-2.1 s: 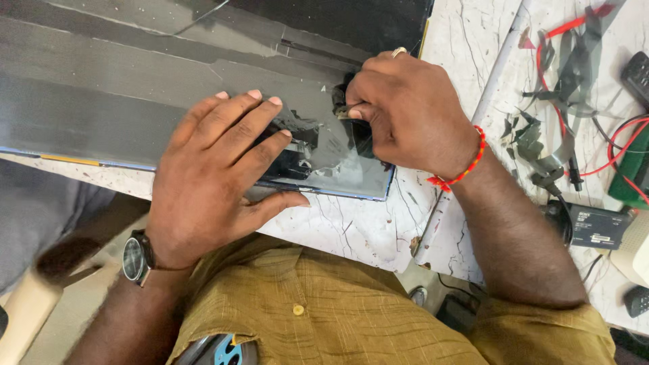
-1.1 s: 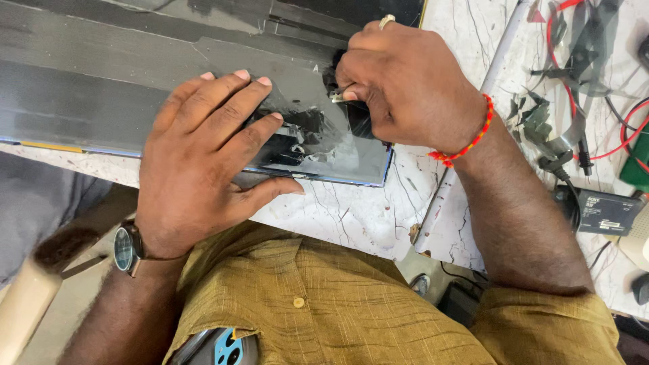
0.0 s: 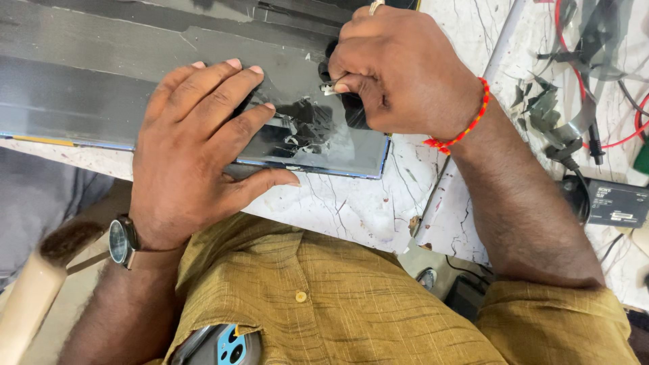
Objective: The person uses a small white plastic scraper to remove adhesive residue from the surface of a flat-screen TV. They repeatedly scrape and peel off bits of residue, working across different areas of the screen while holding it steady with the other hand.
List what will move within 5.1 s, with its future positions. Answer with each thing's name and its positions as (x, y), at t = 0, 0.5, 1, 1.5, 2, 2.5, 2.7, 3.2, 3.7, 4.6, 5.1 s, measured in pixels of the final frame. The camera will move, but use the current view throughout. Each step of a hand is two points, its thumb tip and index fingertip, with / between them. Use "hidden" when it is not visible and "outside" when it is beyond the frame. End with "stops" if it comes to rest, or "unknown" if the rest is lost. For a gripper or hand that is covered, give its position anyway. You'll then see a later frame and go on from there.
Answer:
double-edge razor blade: (329, 88) (324, 95) (325, 99) (335, 93) (340, 97) (337, 96) (336, 96) (333, 102) (335, 100) (289, 57) (275, 43)
left hand: (296, 185)/(263, 111) (294, 186)/(264, 111) (302, 187)/(273, 113) (310, 117)/(295, 94) (328, 94)/(315, 85) (318, 93)/(308, 98) (314, 93)/(308, 99) (303, 98)/(304, 103) (308, 103)/(306, 101) (270, 70)/(259, 79) (257, 43)/(257, 38)
right hand: (347, 83)/(352, 81) (349, 91)/(347, 86) (345, 97)/(343, 88) (357, 95)/(346, 84) (355, 95)/(350, 83) (342, 88)/(349, 64) (337, 88)/(344, 63) (345, 85)/(346, 62) (354, 87)/(354, 71) (338, 93)/(328, 66) (328, 110)/(325, 102)

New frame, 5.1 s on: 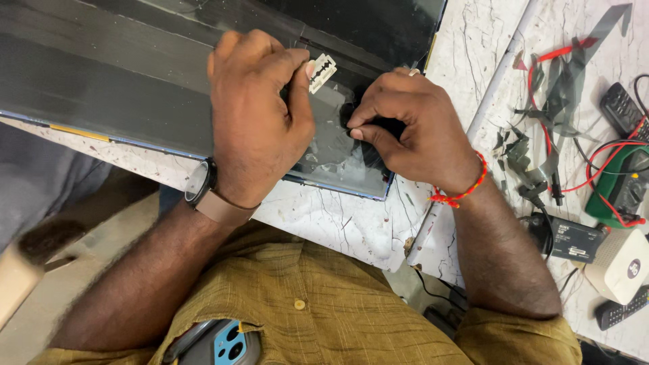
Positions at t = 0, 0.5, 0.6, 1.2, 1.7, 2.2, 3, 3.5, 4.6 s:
double-edge razor blade: (320, 73) (319, 71) (318, 71) (318, 70) (322, 71) (341, 69) (336, 82) (338, 82) (362, 103)
small scrap of screen film: (348, 130) (348, 135) (347, 135) (362, 148) (425, 151) (536, 133) (610, 140) hidden hidden
left hand: (306, 71)/(306, 67) (314, 77)/(303, 63) (315, 78)/(302, 63) (320, 78)/(302, 59) (324, 82)/(307, 64) (333, 85)/(326, 77) (325, 96)/(319, 74) (330, 97)/(328, 84) (356, 99)/(359, 72)
right hand: (354, 134)/(355, 127) (358, 132)/(361, 130) (357, 134)/(360, 130) (373, 145)/(372, 142) (435, 148)/(438, 142) (538, 142)/(547, 134) (629, 148)/(620, 137) (604, 145)/(614, 132) (374, 106)/(370, 54)

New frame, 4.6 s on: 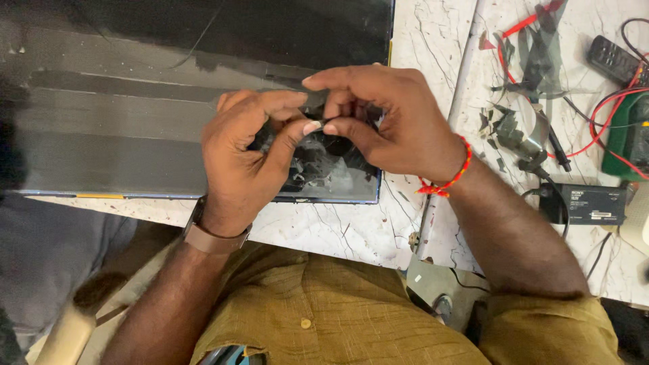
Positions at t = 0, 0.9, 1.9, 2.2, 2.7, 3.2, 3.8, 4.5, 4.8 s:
double-edge razor blade: (315, 125) (390, 108) (381, 110) (382, 112) (378, 116) (371, 119) (367, 118) stops
left hand: (310, 123)/(302, 101) (311, 220)/(288, 122) (313, 220)/(289, 129) (314, 217)/(289, 129) (305, 210)/(287, 129) stops
right hand: (330, 124)/(310, 84) (404, 115)/(405, 104) (390, 118)/(388, 111) (391, 118)/(389, 112) (381, 121)/(387, 120) (372, 118)/(378, 121) (369, 116)/(372, 123) stops

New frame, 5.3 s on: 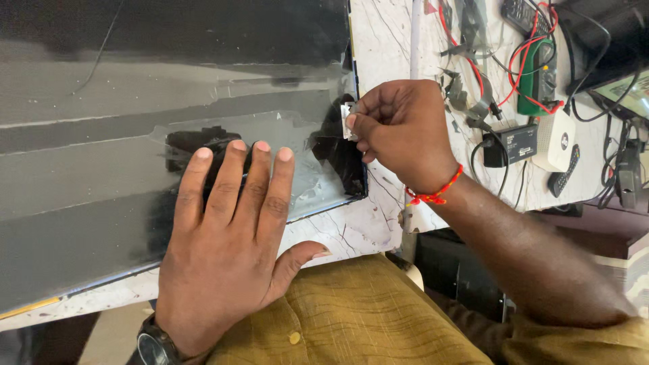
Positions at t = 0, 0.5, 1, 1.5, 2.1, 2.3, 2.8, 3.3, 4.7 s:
double-edge razor blade: (348, 120) (347, 119) (344, 116) (340, 112) (338, 108) (337, 106) (337, 105) (336, 104) (331, 95)
right hand: (351, 116)/(353, 124) (351, 114)/(353, 122) (348, 111)/(351, 117) (344, 106)/(347, 112) (342, 104)/(346, 108) (341, 102)/(345, 105) (343, 99)/(345, 102) (348, 95)/(347, 98) (337, 91)/(341, 89)

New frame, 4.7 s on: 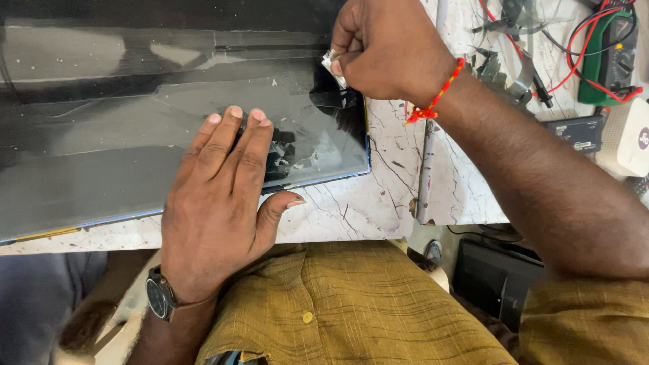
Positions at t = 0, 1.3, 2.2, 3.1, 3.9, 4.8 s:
double-edge razor blade: (334, 68) (353, 68) (415, 45) hidden hidden hidden
long strip of dark screen film: hidden hidden hidden hidden (337, 70) (316, 53)
left hand: (303, 200)/(261, 123) (306, 164)/(286, 118) (364, 95)/(372, 83) (347, 70)/(349, 71) (347, 68)/(350, 64) (322, 34)/(331, 41)
right hand: (340, 64)/(344, 61) (354, 63)/(354, 62) (410, 39)/(408, 28) (379, 81)/(368, 46) (383, 81)/(372, 39) (374, 92)/(376, 35)

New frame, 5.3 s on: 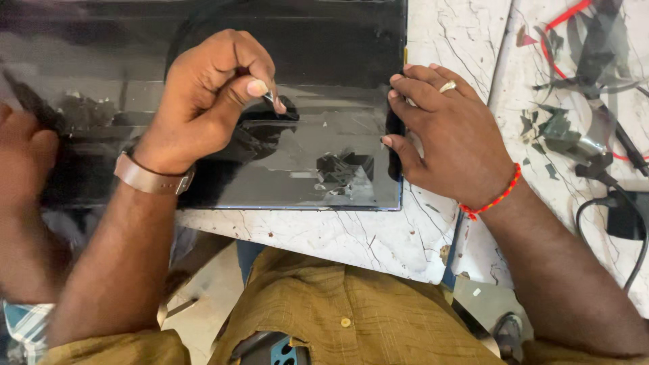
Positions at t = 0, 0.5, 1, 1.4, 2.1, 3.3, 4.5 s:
long strip of dark screen film: (274, 99) (107, 89) (275, 115) (379, 130) outside hidden hidden
thin curled strip of dark film: (174, 66) (174, 66) (174, 66) (174, 66) hidden (365, 134) (578, 65)
left hand: (267, 80)/(260, 89) outside (12, 106)/outside (334, 205)/(378, 144) (232, 7)/outside (398, 152)/(415, 137) (323, 189)/(309, 158)
right hand: (391, 141)/(393, 99) (389, 146)/(389, 105) (386, 148)/(386, 105) (397, 175)/(396, 138) outside (435, 152)/(444, 110) (591, 77)/(606, 54)

